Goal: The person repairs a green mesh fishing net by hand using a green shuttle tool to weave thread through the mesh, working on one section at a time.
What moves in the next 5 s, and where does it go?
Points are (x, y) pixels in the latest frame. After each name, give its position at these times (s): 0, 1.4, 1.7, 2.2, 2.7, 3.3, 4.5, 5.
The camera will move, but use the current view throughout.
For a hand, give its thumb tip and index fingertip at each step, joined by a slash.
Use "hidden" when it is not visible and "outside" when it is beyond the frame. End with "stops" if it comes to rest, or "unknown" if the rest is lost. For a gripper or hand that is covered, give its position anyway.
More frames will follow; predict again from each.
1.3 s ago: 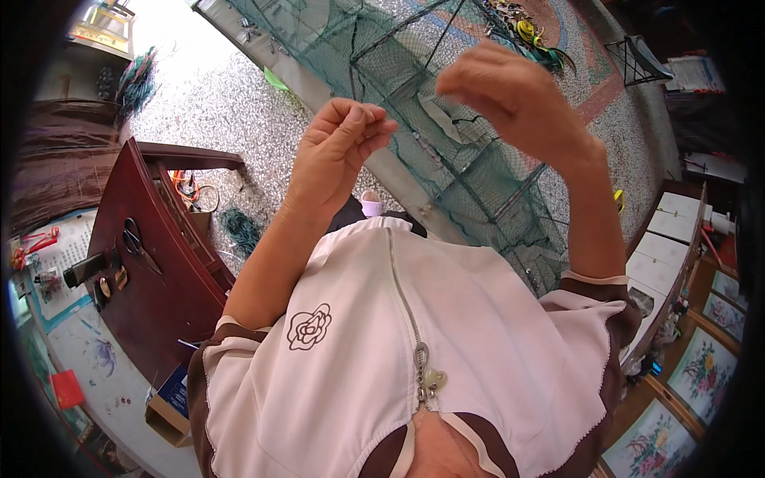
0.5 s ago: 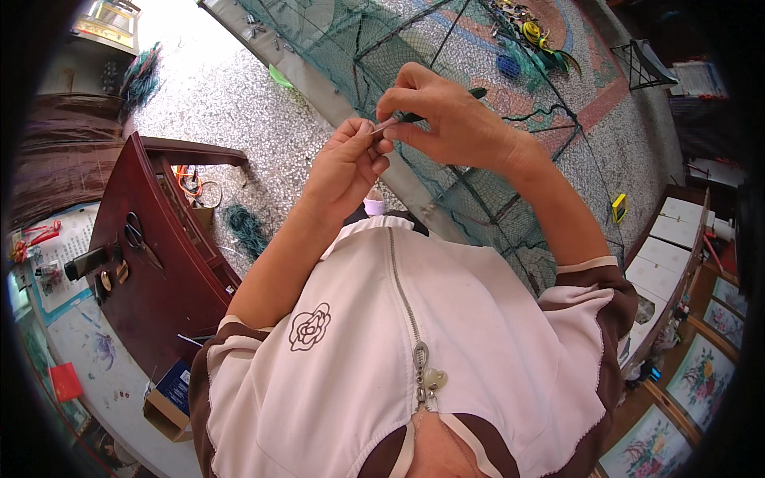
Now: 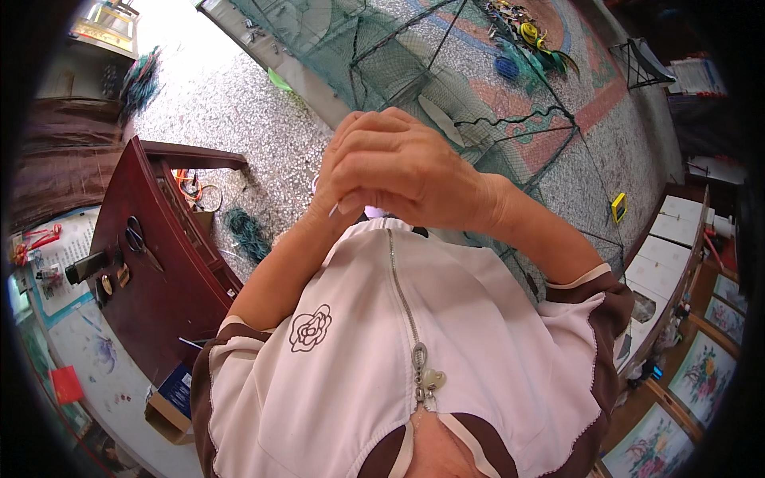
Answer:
green netting shuttle: hidden (426, 107) (417, 111) (441, 89) (503, 40) hidden (382, 125) (548, 1)
left hand: (392, 140)/(393, 133) (358, 116)/(365, 128) (356, 120)/(363, 126) (378, 124)/(381, 115) (379, 113)/(385, 114) (328, 91)/(340, 98) (359, 116)/(362, 109) (392, 136)/(393, 124)
right hand: (349, 202)/(344, 193) (414, 108)/(414, 101) (390, 130)/(391, 117) (326, 167)/(328, 159) outside (515, 5)/(513, 21) (346, 129)/(352, 123) unknown

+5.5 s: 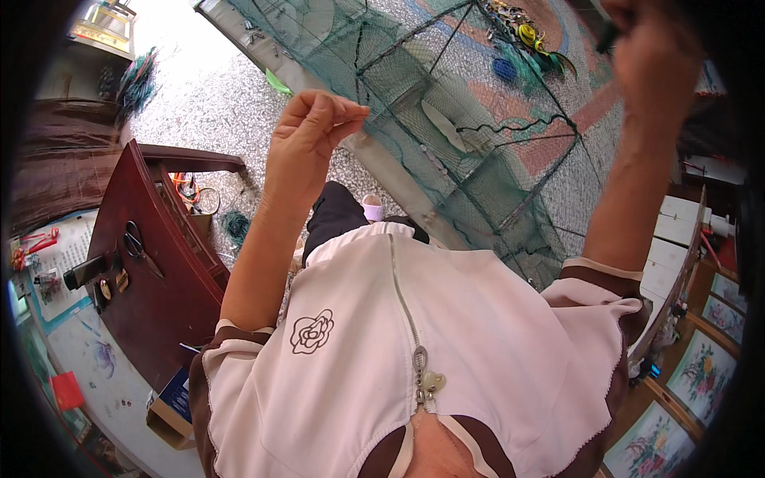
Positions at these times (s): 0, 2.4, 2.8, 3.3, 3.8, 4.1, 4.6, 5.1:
green netting shuttle: hidden (606, 14) (437, 77) (421, 83) (400, 92) (439, 72) (548, 32) (518, 9)
left hand: (322, 99)/(337, 109) (312, 87)/(332, 97) (311, 90)/(325, 102) (326, 97)/(338, 113) (328, 104)/(337, 113) (350, 112)/(353, 108) (366, 110)/(369, 102) (312, 78)/(323, 87)

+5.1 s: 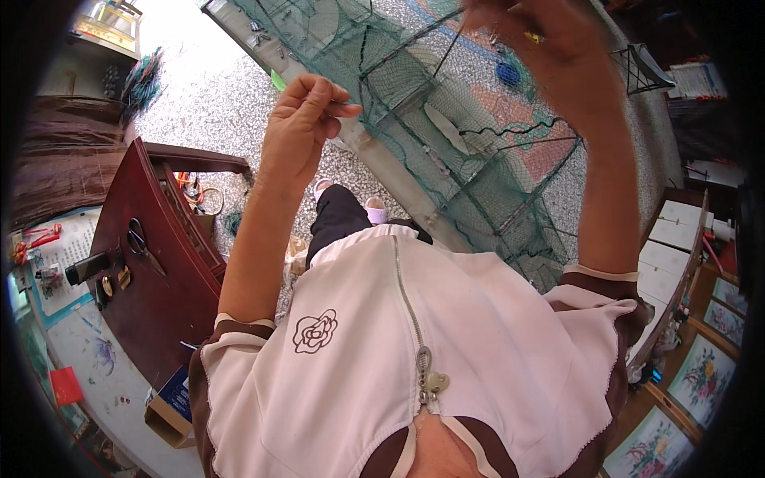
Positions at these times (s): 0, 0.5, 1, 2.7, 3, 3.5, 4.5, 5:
green netting shuttle: (516, 12) (417, 76) (394, 87) (463, 56) (423, 66) (403, 67) (494, 42) (573, 36)
left hand: (317, 80)/(328, 88) (332, 91)/(337, 102) (335, 101)/(342, 103) (305, 72)/(320, 80) (312, 76)/(324, 82) (333, 89)/(340, 93) (367, 105)/(362, 88) (333, 74)/(345, 79)
right hand: outside/(479, 7) (401, 81)/(400, 73) (363, 103)/(366, 96) (434, 18)/(432, 18) (405, 69)/(404, 63) (377, 81)/(377, 74) (243, 115)/(255, 88) unknown

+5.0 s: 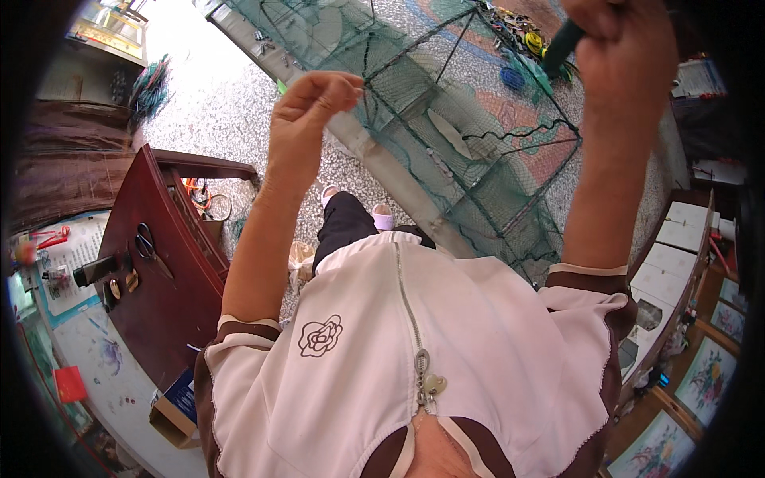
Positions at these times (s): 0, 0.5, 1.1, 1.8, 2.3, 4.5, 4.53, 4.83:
green netting shuttle: (567, 38) (430, 76) (392, 79) hidden hidden hidden hidden hidden
left hand: (336, 83)/(348, 88) (315, 76)/(326, 77) (339, 85)/(343, 88) (364, 80)/(354, 69) (319, 61)/(332, 76) (315, 75)/(316, 89) (317, 80)/(318, 93) (338, 86)/(340, 80)

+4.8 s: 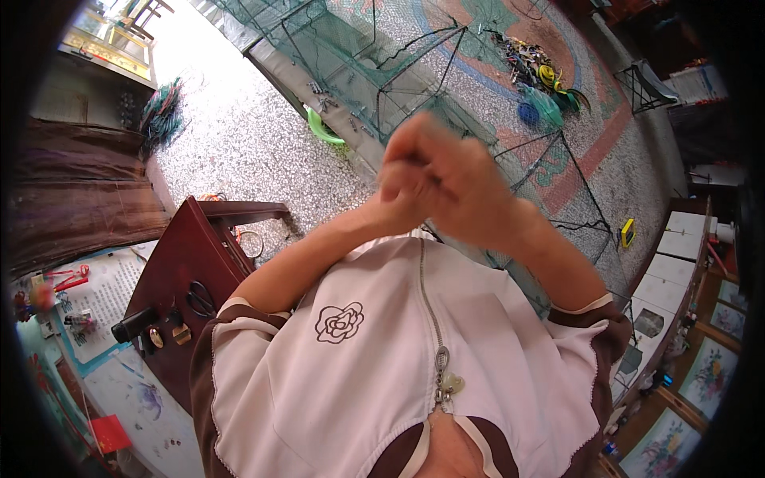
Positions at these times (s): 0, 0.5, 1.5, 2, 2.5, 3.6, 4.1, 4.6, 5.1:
green netting shuttle: hidden (630, 115) (458, 152) (557, 145) (660, 150) (438, 214) (435, 191) (451, 159) hidden
left hand: (448, 194)/(447, 185) (398, 134)/(407, 140) (416, 133)/(417, 145) (441, 175)/(442, 152) (425, 133)/(428, 143) (456, 127)/(447, 130) (455, 138)/(452, 142) (457, 116)/(453, 123) (414, 124)/(429, 128)

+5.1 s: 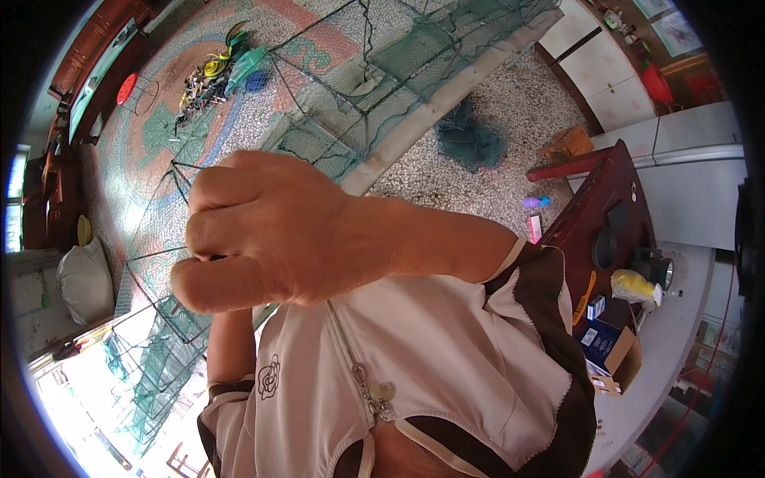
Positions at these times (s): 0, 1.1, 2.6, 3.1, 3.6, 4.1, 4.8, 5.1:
green netting shuttle: hidden (297, 116) (267, 89) (265, 92) (273, 90) (273, 89) (270, 106) (273, 117)
left hand: (277, 210)/(279, 194) (310, 218)/(308, 207) (272, 204)/(268, 193) (277, 179)/(274, 173) (281, 178)/(280, 172) (282, 175)/(281, 170) (288, 175)/(288, 169) (292, 176)/(293, 170)
right hand: (220, 275)/(211, 266) (262, 161)/(295, 150) (240, 125)/(269, 120) (240, 128)/(268, 121) (246, 126)/(278, 116) (245, 124)/(272, 114) (242, 147)/(265, 129) (257, 153)/(270, 136)

